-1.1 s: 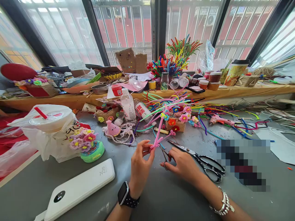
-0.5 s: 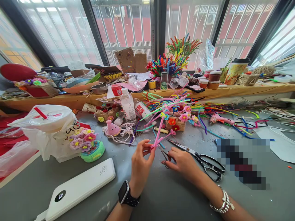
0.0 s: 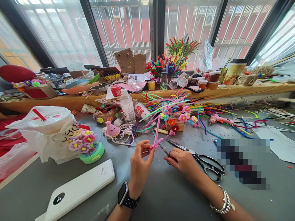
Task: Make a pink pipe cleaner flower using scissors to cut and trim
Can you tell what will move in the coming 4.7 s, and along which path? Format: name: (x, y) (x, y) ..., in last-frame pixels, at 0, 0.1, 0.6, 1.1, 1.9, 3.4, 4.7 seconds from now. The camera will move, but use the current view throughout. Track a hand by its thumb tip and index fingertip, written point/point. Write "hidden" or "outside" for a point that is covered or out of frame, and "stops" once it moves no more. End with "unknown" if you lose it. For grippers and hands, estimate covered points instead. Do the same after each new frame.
pink pipe cleaner flower: (155, 145) (154, 145) (156, 147) (163, 153) (161, 153) (162, 155) (162, 150)
left hand: (152, 149)/(149, 142) (153, 148)/(148, 142) (155, 148)/(152, 144) (162, 152)/(157, 147) (163, 154)/(157, 147) (163, 153)/(156, 148) (160, 153)/(153, 149)
right hand: (166, 156)/(170, 163) (167, 155)/(171, 161) (170, 152)/(168, 151) (169, 156)/(166, 154) (168, 157)/(163, 157) (168, 158)/(162, 156) (167, 153)/(166, 156)

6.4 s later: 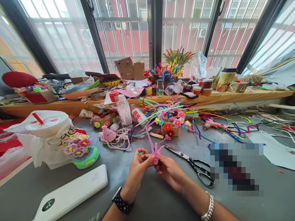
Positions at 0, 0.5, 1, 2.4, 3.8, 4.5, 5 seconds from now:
pink pipe cleaner flower: (155, 157) (155, 157) (155, 152) (159, 165) (160, 167) (156, 157) (156, 156)
left hand: (155, 155)/(146, 152) (154, 155)/(145, 152) (156, 156)/(148, 152) (160, 166)/(161, 169) (161, 165)/(156, 167) (156, 157)/(154, 158) (155, 157)/(154, 158)
right hand: (158, 154)/(155, 160) (158, 153)/(158, 157) (160, 152)/(161, 154) (163, 153)/(163, 156) (161, 157)/(161, 159) (161, 156)/(159, 157) (160, 157)/(159, 156)

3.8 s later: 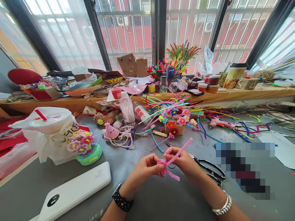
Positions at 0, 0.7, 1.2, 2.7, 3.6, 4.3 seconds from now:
pink pipe cleaner flower: (164, 166) (160, 156) (160, 155) (159, 156) stops
left hand: (166, 165)/(160, 166) (160, 156)/(158, 156) (159, 155)/(158, 157) (157, 154)/(157, 157) stops
right hand: (165, 156)/(166, 158) (166, 154)/(164, 155) (165, 155)/(163, 155) (163, 155)/(163, 158) (166, 159)/(159, 156) (163, 161)/(158, 159)

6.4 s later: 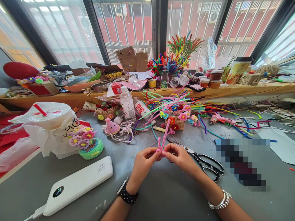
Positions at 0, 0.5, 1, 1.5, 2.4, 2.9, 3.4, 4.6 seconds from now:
pink pipe cleaner flower: (160, 151) (160, 153) (161, 153) (161, 154) (159, 149) (148, 143) (159, 152) (158, 151)
left hand: (162, 152)/(163, 152) (161, 151)/(164, 151) (162, 152)/(164, 152) (162, 152)/(160, 154) (163, 153)/(160, 152) (147, 143)/(147, 142) (163, 154)/(162, 153) (157, 148)/(157, 151)
right hand: (162, 153)/(164, 155) (164, 151)/(165, 154) (163, 150)/(164, 154) (164, 152)/(166, 157) (171, 141)/(169, 145) (160, 159)/(157, 166) (164, 153)/(164, 152) (164, 155)/(161, 153)

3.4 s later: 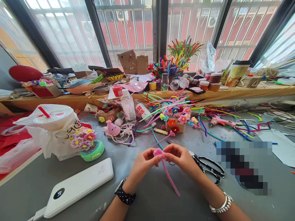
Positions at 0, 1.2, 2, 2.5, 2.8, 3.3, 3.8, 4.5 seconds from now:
pink pipe cleaner flower: (159, 154) (158, 153) (160, 157) (159, 152) (149, 147) (151, 148) (151, 148) (154, 152)
small silver scissors: hidden hidden hidden hidden (167, 158) (171, 159) (170, 146) (165, 151)
left hand: (163, 156)/(162, 156) (157, 151)/(157, 154) (161, 153)/(158, 157) (158, 150)/(157, 151) (150, 144)/(148, 144) (150, 146)/(149, 149) (150, 146)/(151, 146) (153, 149)/(155, 149)
right hand: (164, 155)/(164, 154) (164, 157)/(161, 156) (162, 159)/(164, 159) (166, 152)/(163, 152) (172, 157)/(172, 155) (178, 162)/(176, 163) (168, 149)/(171, 154) (162, 157)/(167, 155)

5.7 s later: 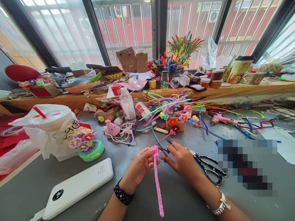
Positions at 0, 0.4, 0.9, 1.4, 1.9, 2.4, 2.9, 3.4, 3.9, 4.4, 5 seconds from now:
pink pipe cleaner flower: (155, 152) (155, 152) (154, 150) (154, 148) (162, 155) stops
left hand: (155, 149)/(156, 151) (155, 150)/(156, 151) (154, 149)/(155, 148) (154, 147)/(153, 150) (162, 153)/(162, 155) (161, 152)/(163, 156) (160, 153)/(163, 156) (161, 153)/(163, 155) (162, 154)/(164, 155) (162, 153)/(165, 153) (162, 153)/(163, 153)
right hand: (162, 156)/(168, 155) (164, 155)/(168, 156) (166, 153)/(166, 156) (168, 152)/(168, 153) (167, 152)/(167, 150) (168, 153)/(165, 149) (167, 158)/(163, 157) (166, 158)/(161, 156) (165, 155)/(165, 158) (166, 155)/(165, 157) (164, 153)/(165, 156)

